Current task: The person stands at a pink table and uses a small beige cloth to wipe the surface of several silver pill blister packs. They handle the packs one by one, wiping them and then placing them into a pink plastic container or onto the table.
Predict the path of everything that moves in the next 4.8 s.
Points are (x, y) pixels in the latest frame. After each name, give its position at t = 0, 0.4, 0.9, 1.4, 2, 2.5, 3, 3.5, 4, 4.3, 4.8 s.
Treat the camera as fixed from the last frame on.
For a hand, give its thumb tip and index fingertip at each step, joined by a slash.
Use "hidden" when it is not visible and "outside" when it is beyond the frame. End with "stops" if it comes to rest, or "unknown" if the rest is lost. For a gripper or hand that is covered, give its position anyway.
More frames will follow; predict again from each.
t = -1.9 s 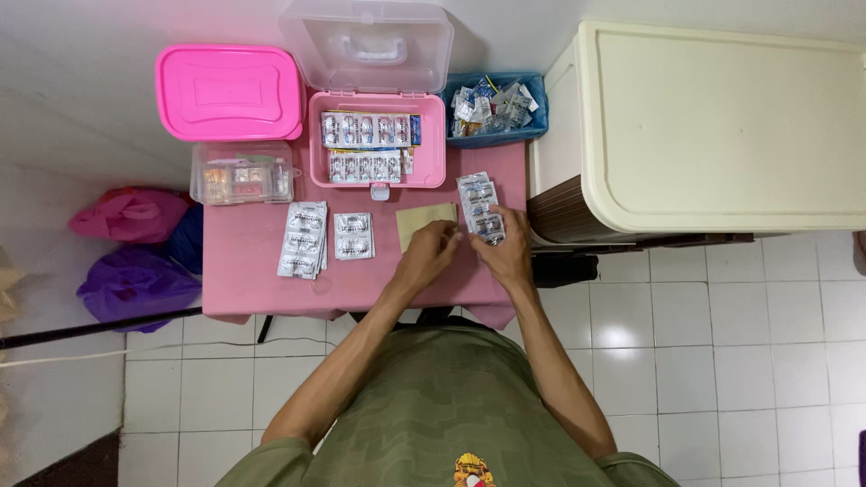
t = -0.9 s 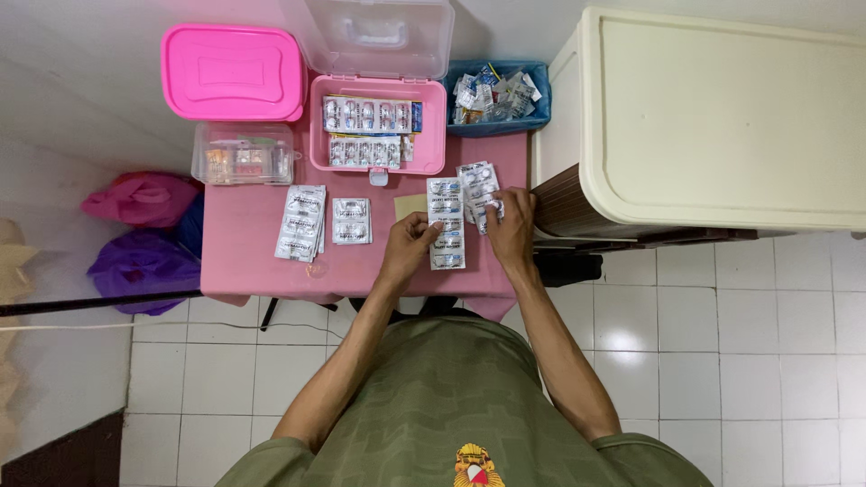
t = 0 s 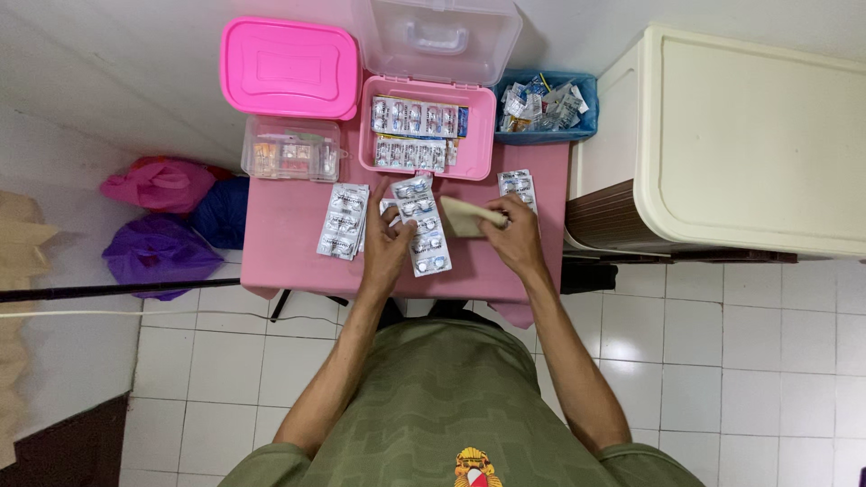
small beige cloth: (467, 216) (450, 213) (456, 192) (430, 191) (436, 182) (431, 198) (432, 202) (449, 195) (436, 201) (454, 193) (456, 196)
silver pill blister pack: (422, 226) (429, 231) (433, 227) (427, 229) (433, 228) (423, 218) (423, 196) (426, 213) (418, 197) stops
left hand: (414, 224)/(385, 181) (435, 224)/(435, 194) (430, 221)/(422, 182) (429, 224)/(419, 181) (431, 227)/(420, 182) (421, 210)/(418, 176) (423, 207)/(424, 176) (421, 205)/(413, 177) (419, 209)/(418, 185) (429, 212)/(410, 176) (424, 211)/(406, 175)
right hand: (482, 221)/(483, 208) (445, 241)/(450, 224) (464, 218)/(464, 177) (446, 220)/(439, 177) (449, 209)/(448, 166) (450, 246)/(432, 199) (443, 248)/(432, 199) (452, 223)/(459, 184) (446, 242)/(443, 195) (458, 223)/(470, 180) (459, 224)/(469, 183)

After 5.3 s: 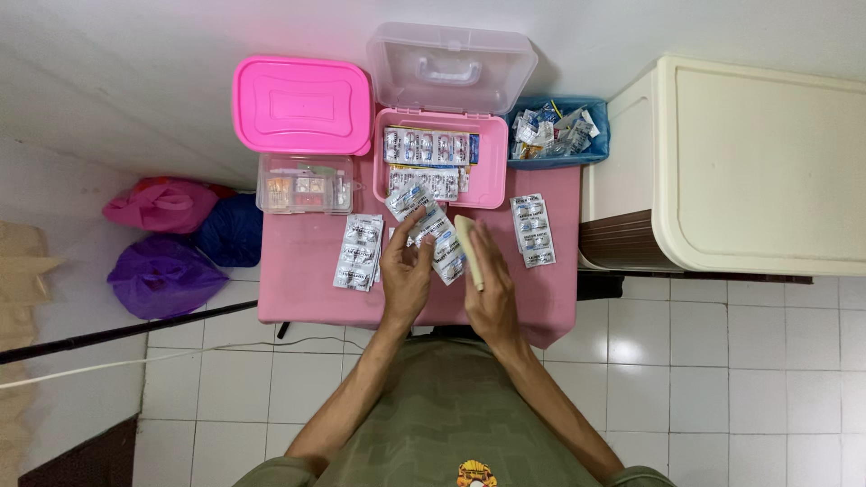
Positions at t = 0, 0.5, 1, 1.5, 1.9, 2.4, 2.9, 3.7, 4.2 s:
small beige cloth: (470, 250) (463, 258) (458, 253) (470, 251) (491, 244) (487, 247) (498, 207) (467, 270) (456, 274)
silver pill blister pack: (430, 231) (428, 226) (428, 217) (428, 226) (437, 230) (459, 233) (437, 218) (441, 234) (438, 228)
left hand: (434, 240)/(423, 209) (435, 238)/(421, 204) (439, 243)/(426, 206) (435, 235)/(419, 200) (425, 237)/(422, 197) (453, 244)/(450, 232) (435, 232)/(396, 188) (432, 251)/(430, 203) (426, 225)/(424, 202)
right hand: (471, 268)/(473, 229) (468, 281)/(464, 245) (458, 280)/(451, 243) (473, 273)/(470, 238) (494, 260)/(494, 226) (496, 248)/(493, 226) (497, 224)/(505, 186) (484, 299)/(462, 262) (458, 299)/(447, 262)

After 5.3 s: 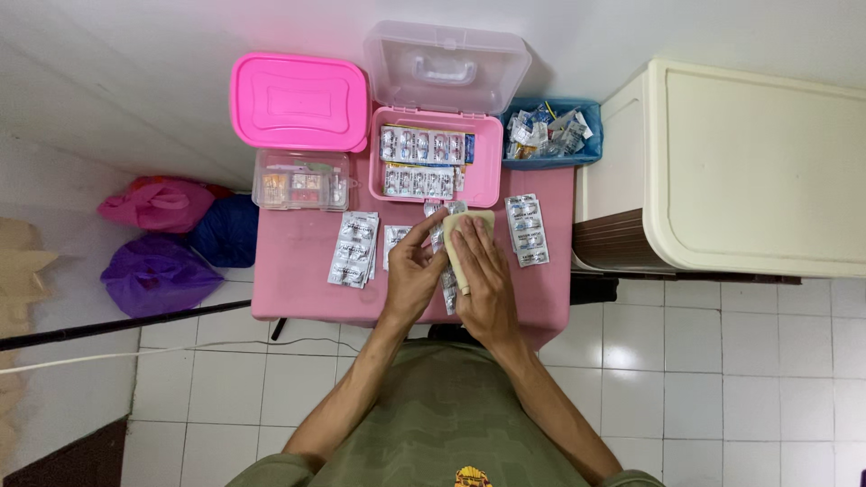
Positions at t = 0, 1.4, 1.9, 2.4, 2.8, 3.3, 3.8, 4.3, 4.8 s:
small beige cloth: (465, 243) (478, 249) (478, 247) (464, 254) (462, 260) (469, 265) (481, 257) (502, 257) (471, 259)
silver pill blister pack: (445, 253) (449, 251) (449, 250) (444, 240) (441, 229) (435, 231) (437, 230) (448, 242) (446, 250)
right hand: (466, 267)/(456, 231) (482, 271)/(481, 230) (476, 263)/(481, 224) (470, 275)/(470, 235) (465, 284)/(458, 246) (471, 283)/(469, 248) (479, 273)/(487, 236) (499, 268)/(509, 233) (478, 277)/(476, 241)

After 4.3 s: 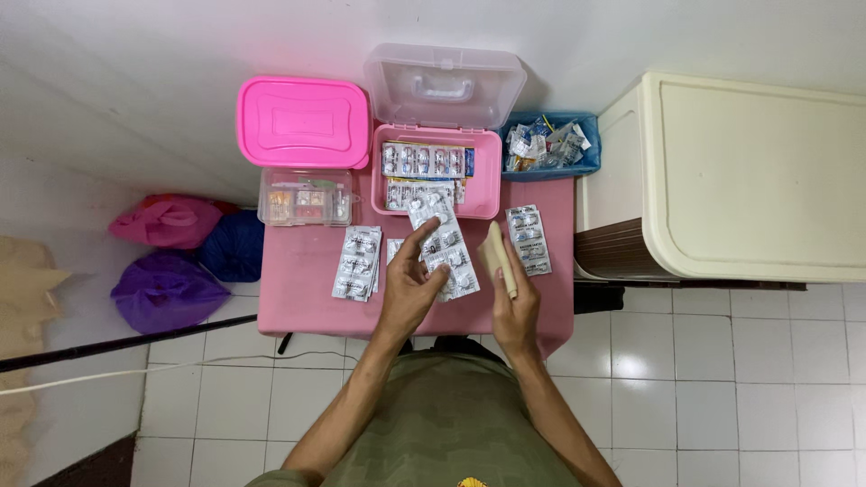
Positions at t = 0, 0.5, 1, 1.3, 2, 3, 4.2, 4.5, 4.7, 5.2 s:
small beige cloth: (498, 258) (468, 262) (466, 252) (481, 250) (471, 246) (491, 262) (474, 249) (439, 261) (468, 245) (435, 267)
silver pill blister pack: (444, 246) (443, 254) (447, 260) (451, 263) (452, 272) (458, 258) (489, 260) (483, 259) (481, 266) (489, 252)
left hand: (448, 267)/(435, 220) (443, 254)/(439, 224) (448, 260)/(440, 219) (451, 260)/(442, 215) (453, 270)/(445, 225) (451, 258)/(458, 255) (462, 284)/(479, 234) (445, 276)/(436, 234) (461, 276)/(474, 227) (427, 294)/(430, 243)
right hand: (496, 269)/(504, 234) (476, 279)/(472, 244) (473, 275)/(465, 239) (484, 265)/(484, 229) (478, 265)/(473, 229) (487, 255)/(486, 229) (496, 245)/(487, 229) (502, 237)/(489, 234) (487, 243)/(472, 231) (508, 229)/(495, 226)

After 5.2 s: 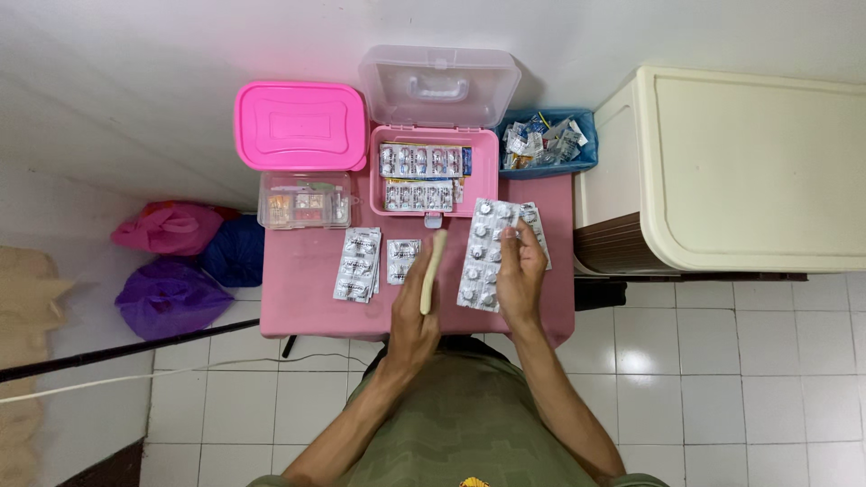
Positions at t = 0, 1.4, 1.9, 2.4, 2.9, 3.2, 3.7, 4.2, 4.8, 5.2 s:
small beige cloth: (433, 269) (462, 259) (439, 259) (431, 263) (450, 254) (466, 266) (464, 243) (461, 246) (453, 256) (466, 279)
silver pill blister pack: (487, 254) (475, 234) (466, 258) (468, 259) (468, 264) (482, 250) (476, 260) (476, 268) (470, 257) (493, 237)
left hand: (426, 297)/(428, 246) (457, 286)/(459, 238) (443, 273)/(433, 231) (435, 276)/(429, 244) (459, 269)/(450, 226) (461, 292)/(466, 250) (453, 270)/(465, 223) (444, 269)/(461, 219) (446, 279)/(453, 233) (453, 310)/(474, 267)
right hand: (505, 231)/(493, 228) (485, 243)/(493, 212) (477, 248)/(484, 221) (481, 250)/(494, 219) (469, 260)/(455, 249) (492, 247)/(489, 225) (476, 257)/(486, 220) (483, 252)/(497, 217) (481, 241)/(481, 229) (506, 226)/(506, 217)

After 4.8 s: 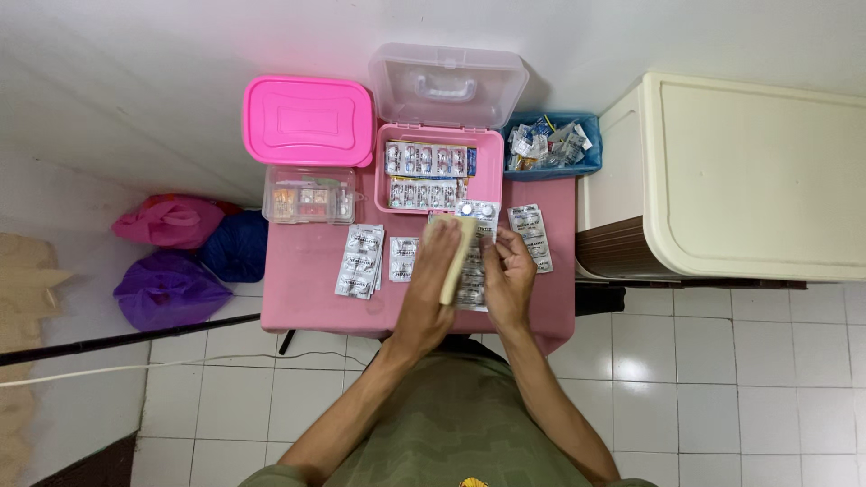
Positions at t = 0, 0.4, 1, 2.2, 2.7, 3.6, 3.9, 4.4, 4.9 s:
small beige cloth: (457, 254) (470, 278) (470, 269) (470, 264) (455, 246) (451, 236) (470, 245) (481, 261) (468, 251)
silver pill blister pack: (474, 256) (497, 236) (490, 224) (485, 227) (481, 246) (482, 265) (482, 267) (499, 224) (491, 228)
left hand: (450, 277)/(459, 231) (456, 308)/(478, 265) (456, 310)/(475, 254) (460, 296)/(477, 247) (450, 266)/(451, 219) (449, 251)/(449, 207) (458, 273)/(474, 226) (470, 296)/(487, 246) (459, 277)/(466, 229)
right hand: (486, 240)/(486, 228) (510, 226)/(511, 218) (503, 231)/(494, 219) (500, 238)/(496, 229) (495, 242)/(494, 226) (490, 250)/(484, 236) (484, 253)/(492, 221) (504, 223)/(508, 202) (499, 218)/(512, 192)

